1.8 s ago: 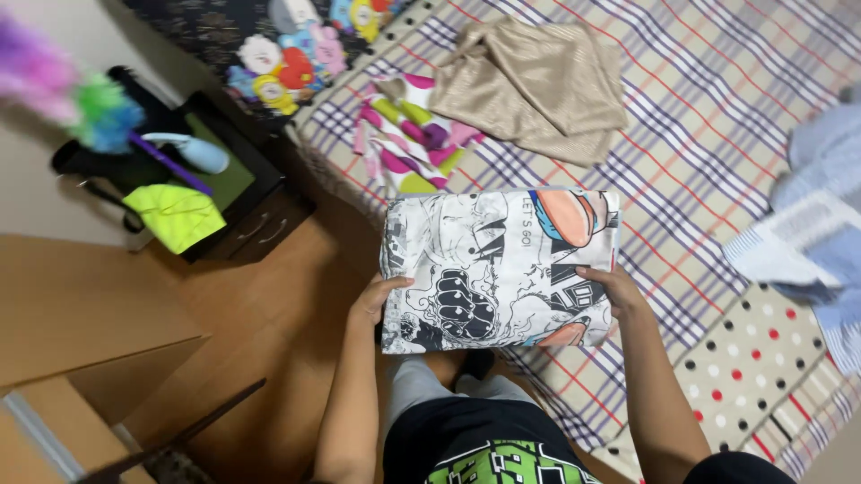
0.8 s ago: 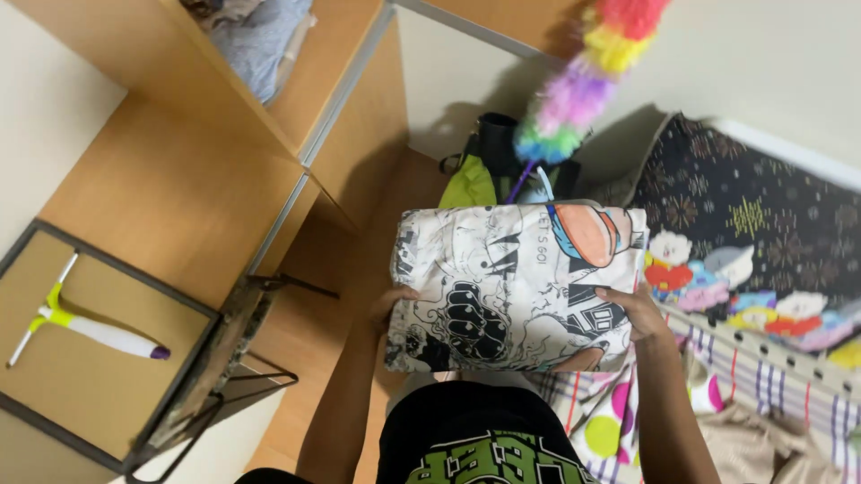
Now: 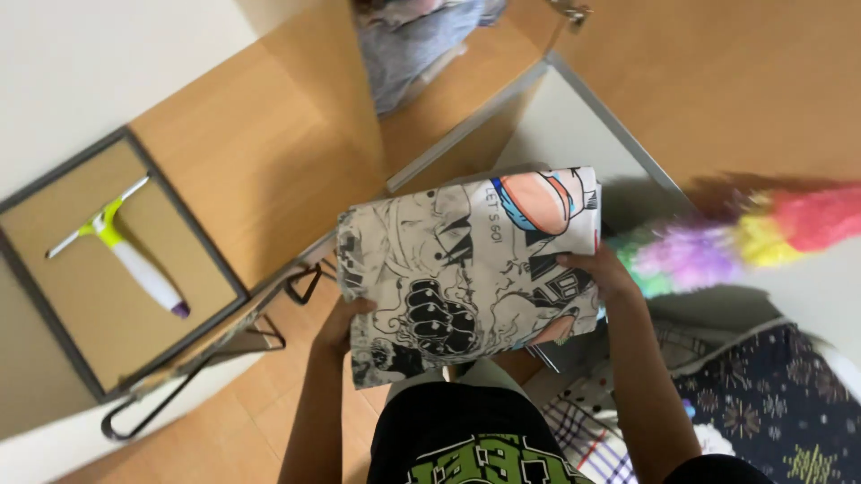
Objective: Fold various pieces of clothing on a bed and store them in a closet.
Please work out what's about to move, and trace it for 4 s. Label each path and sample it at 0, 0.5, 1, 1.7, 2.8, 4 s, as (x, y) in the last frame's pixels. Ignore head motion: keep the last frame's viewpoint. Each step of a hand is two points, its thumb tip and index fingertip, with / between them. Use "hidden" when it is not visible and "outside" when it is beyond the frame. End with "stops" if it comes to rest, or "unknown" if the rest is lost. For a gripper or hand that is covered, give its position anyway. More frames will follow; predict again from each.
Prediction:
folded black-and-white cartoon print garment: (468, 273) (267, 113) outside outside stops
stack of folded clothes with geometric print top: (401, 8) (401, 8) (401, 8) (401, 8) outside outside
left hand: (372, 308)/(377, 285) (172, 181)/(178, 173) (132, 32)/(79, 4) outside outside outside
right hand: (560, 264)/(557, 240) (369, 103)/(371, 86) (313, 21)/outside outside outside outside/(460, 1)

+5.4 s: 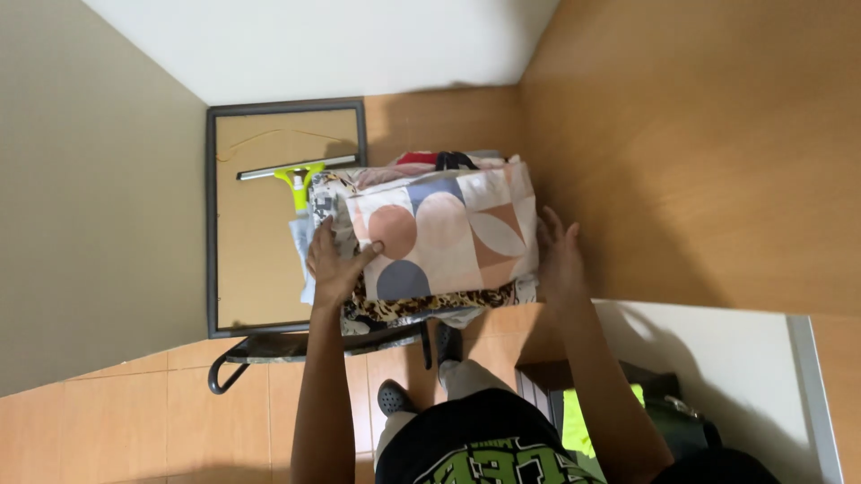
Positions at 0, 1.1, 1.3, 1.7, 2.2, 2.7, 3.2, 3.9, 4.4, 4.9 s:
folded black-and-white cartoon print garment: (327, 204) (328, 202) (329, 201) (305, 250) (276, 312) (274, 308) (338, 271) (419, 185) (522, 73) (493, 114)
stack of folded clothes with geometric print top: (437, 239) (440, 243) (439, 244) (421, 262) (387, 298) (405, 301) (459, 325) (550, 260) (619, 190) (579, 152)
left hand: (382, 250)/(326, 217) (352, 226)/(308, 225) (361, 233)/(309, 227) (335, 271)/(276, 276) (317, 336)/(281, 339) (320, 346)/(284, 337) (363, 327)/(335, 290) (445, 248)/(422, 220) (529, 140)/(510, 147) (506, 122)/(467, 112)
right hand: (572, 221)/(543, 206) (510, 235)/(502, 236) (507, 236)/(495, 236) (483, 241)/(473, 243) (433, 267)/(430, 271) (465, 274)/(464, 265) (539, 298)/(529, 297) (645, 238)/(647, 229) (769, 198)/(763, 188) (666, 151)/(667, 164)

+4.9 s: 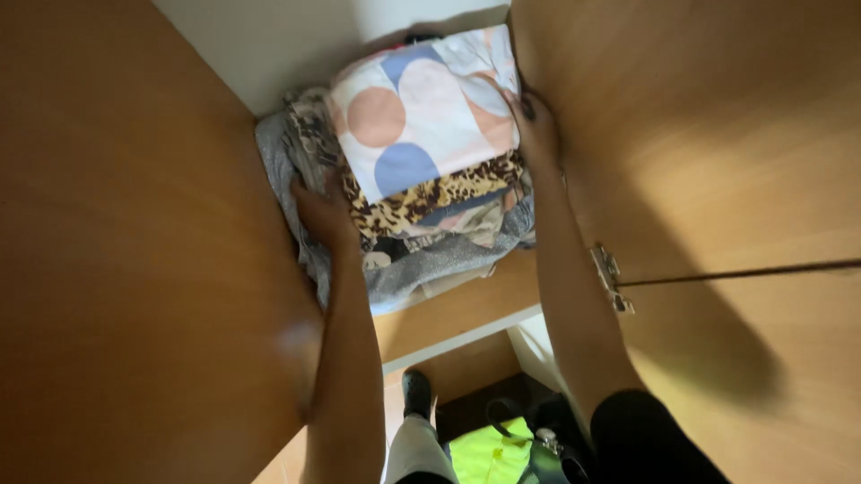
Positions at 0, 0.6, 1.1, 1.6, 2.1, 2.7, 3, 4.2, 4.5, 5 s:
folded black-and-white cartoon print garment: (316, 137) (236, 208) (236, 208) (236, 208) hidden hidden hidden hidden hidden hidden
stack of folded clothes with geometric print top: (428, 132) (333, 109) (301, 94) (301, 94) hidden hidden hidden hidden hidden hidden
left hand: (334, 168)/(285, 173) (321, 147)/(234, 127) (343, 278)/(286, 293) (547, 319)/(500, 291) (762, 475)/(777, 422) outside outside outside outside outside
right hand: (509, 96)/(516, 100) (357, 227)/(408, 163) (372, 246)/(393, 195) (540, 318)/(582, 279) (741, 472)/outside outside outside outside outside outside

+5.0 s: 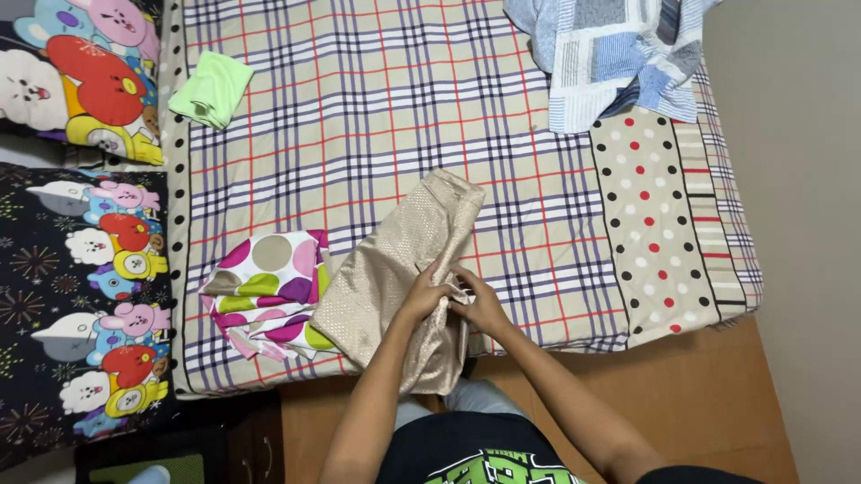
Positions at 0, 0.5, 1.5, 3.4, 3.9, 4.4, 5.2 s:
beige satin pants: (404, 282) (440, 272) (453, 288) (592, 257) (441, 192) (448, 218) (460, 248)
left hand: (449, 288)/(446, 259) (406, 254)/(415, 254) (434, 240)/(441, 233) (330, 290)/(335, 285) (270, 236)/(236, 239) (317, 342)/(265, 356) (335, 417)/(342, 415)
right hand: (448, 302)/(460, 263) (541, 259)/(521, 261) (522, 273)/(519, 240) outside (531, 49)/(550, 13) (480, 291)/(501, 294) (446, 368)/(447, 369)

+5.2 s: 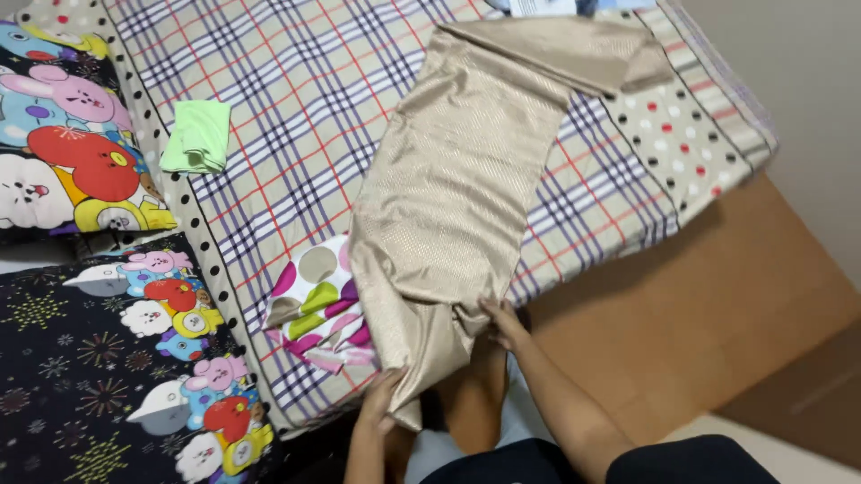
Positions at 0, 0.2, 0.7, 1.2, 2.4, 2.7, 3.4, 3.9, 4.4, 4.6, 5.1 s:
beige satin pants: (457, 188) (460, 206) (440, 257) (460, 233) (485, 163) (498, 134) (498, 170) (484, 212) (459, 254) (465, 240) (526, 178)
left hand: (402, 367)/(407, 366) (396, 391)/(409, 383) (331, 448)/(352, 432) (358, 351)/(370, 341) (491, 179)/(486, 168) (486, 120)/(476, 110) (447, 278)/(438, 274) unknown
right hand: (483, 296)/(484, 299) (445, 332)/(438, 325) (459, 460)/(461, 448) (585, 357)/(583, 346) (603, 98)/(599, 110) outside (598, 298)/(594, 297) (548, 466)/(552, 472) (526, 480)/(517, 462) (570, 419)/(582, 385) (602, 239)/(599, 216)

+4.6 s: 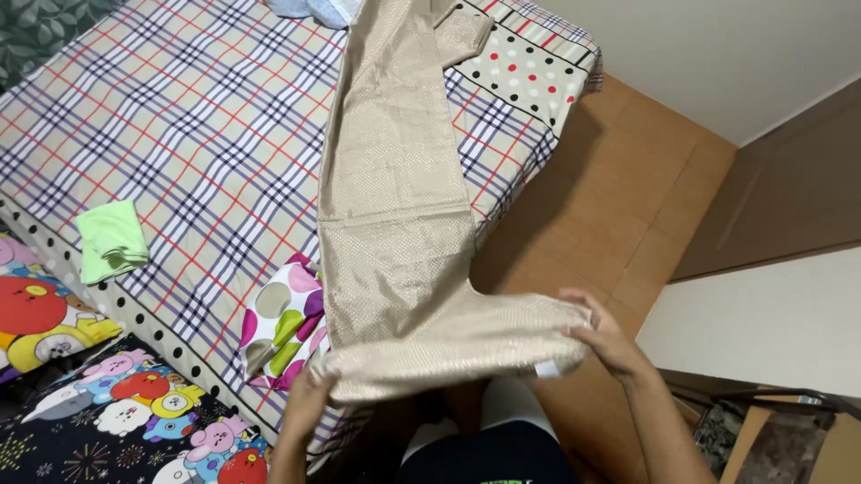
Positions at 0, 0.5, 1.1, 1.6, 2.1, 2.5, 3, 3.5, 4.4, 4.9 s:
beige satin pants: (401, 235) (440, 135) (445, 65) (443, 85) (459, 73) (475, 94) (484, 120) (499, 104) (492, 81) (482, 96)
left hand: (337, 376)/(335, 369) (502, 199)/(492, 177) (488, 147)/(492, 149) (471, 168)/(475, 176) (456, 191)/(459, 200) (485, 195)/(486, 208) (373, 203)/(371, 193) (366, 161)/(345, 128) outside (413, 165)/(372, 153)
right hand: (561, 337)/(557, 305) (505, 171)/(494, 155) (473, 22)/(487, 12) (527, 76)/(532, 79) outside (523, 158)/(506, 110) (578, 129)/(583, 109) (640, 120)/(623, 110) outside/(581, 5) (523, 183)/(526, 188)

